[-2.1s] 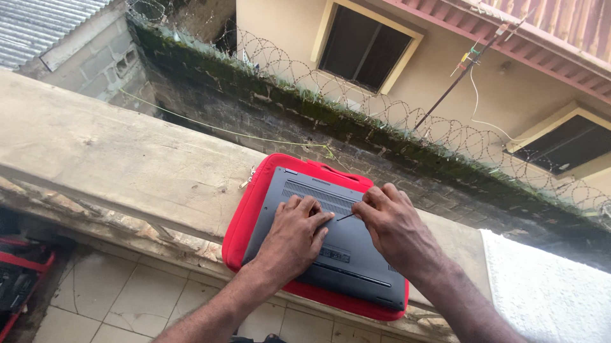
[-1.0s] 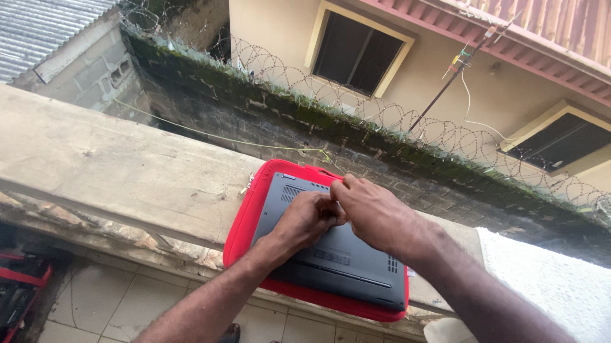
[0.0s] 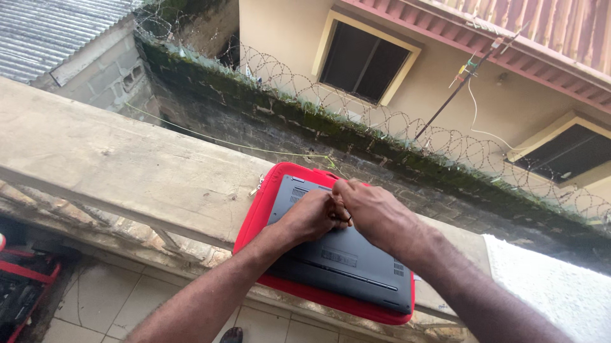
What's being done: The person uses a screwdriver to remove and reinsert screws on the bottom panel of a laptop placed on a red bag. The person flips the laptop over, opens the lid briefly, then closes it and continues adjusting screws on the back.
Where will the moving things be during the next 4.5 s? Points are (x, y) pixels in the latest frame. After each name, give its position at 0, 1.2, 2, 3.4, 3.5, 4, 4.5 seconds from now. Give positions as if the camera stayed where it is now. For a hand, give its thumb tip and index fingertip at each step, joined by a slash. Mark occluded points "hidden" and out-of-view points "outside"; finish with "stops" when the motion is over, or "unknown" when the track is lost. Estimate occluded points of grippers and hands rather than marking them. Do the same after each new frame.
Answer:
left hand: (346, 225)/(345, 220) (352, 219)/(353, 213) (349, 223)/(352, 217) (339, 231)/(339, 206) stops
right hand: (354, 204)/(347, 198) (366, 204)/(360, 204) (355, 206)/(354, 202) (357, 205)/(348, 198) (353, 206)/(349, 194) (359, 200)/(353, 194) (350, 204)/(357, 201)

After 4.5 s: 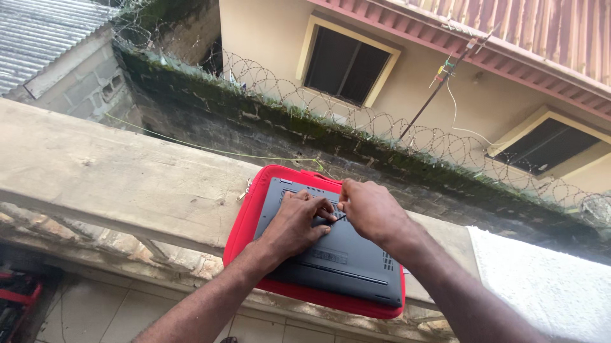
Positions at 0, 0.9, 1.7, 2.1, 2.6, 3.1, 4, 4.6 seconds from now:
dark gray laptop: (327, 242) (327, 242) (336, 244) (336, 245) (342, 206) (254, 183) (377, 209) (337, 240)
small screwdriver with amber handle: (345, 215) (418, 265) (416, 262) (413, 251) (408, 190) (230, 190) (380, 248) (413, 261)
left hand: (330, 230)/(332, 210) (345, 258)/(336, 227) (305, 244)/(277, 209) (311, 242)/(283, 202) (301, 204)/(287, 187) (267, 205)/(277, 186) (291, 207)/(268, 159) (288, 225)/(282, 195)
right hand: (339, 205)/(346, 202) (421, 275)/(411, 262) (398, 261)/(417, 249) (399, 257)/(410, 239) (369, 218)/(405, 139) (242, 247)/(217, 156) (467, 275)/(486, 224) (396, 250)/(407, 246)

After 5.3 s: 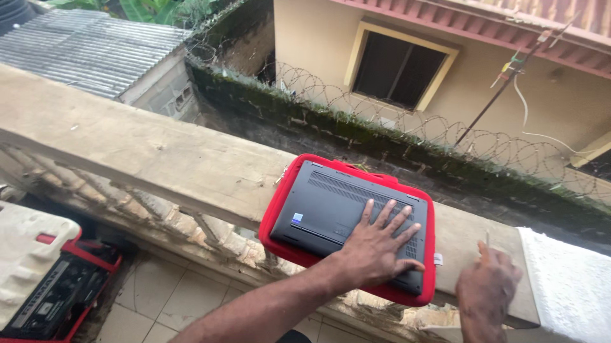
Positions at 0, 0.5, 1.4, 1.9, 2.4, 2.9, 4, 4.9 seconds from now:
small screwdriver with amber handle: (487, 247) (495, 252) (492, 287) stops
left hand: (422, 266)/(417, 223) (334, 215)/(324, 179) (346, 231)/(325, 192) (350, 226)/(331, 185) (342, 226)/(322, 184) (334, 224)/(311, 184) (335, 218)/(311, 178) (342, 219)/(322, 180)
right hand: (476, 262)/(480, 246) (481, 271)/(487, 255) (367, 219)/(386, 200) (370, 225)/(393, 209) (377, 236)/(404, 228) (376, 237)/(402, 227) (375, 224)/(403, 209) (390, 233)/(421, 219)

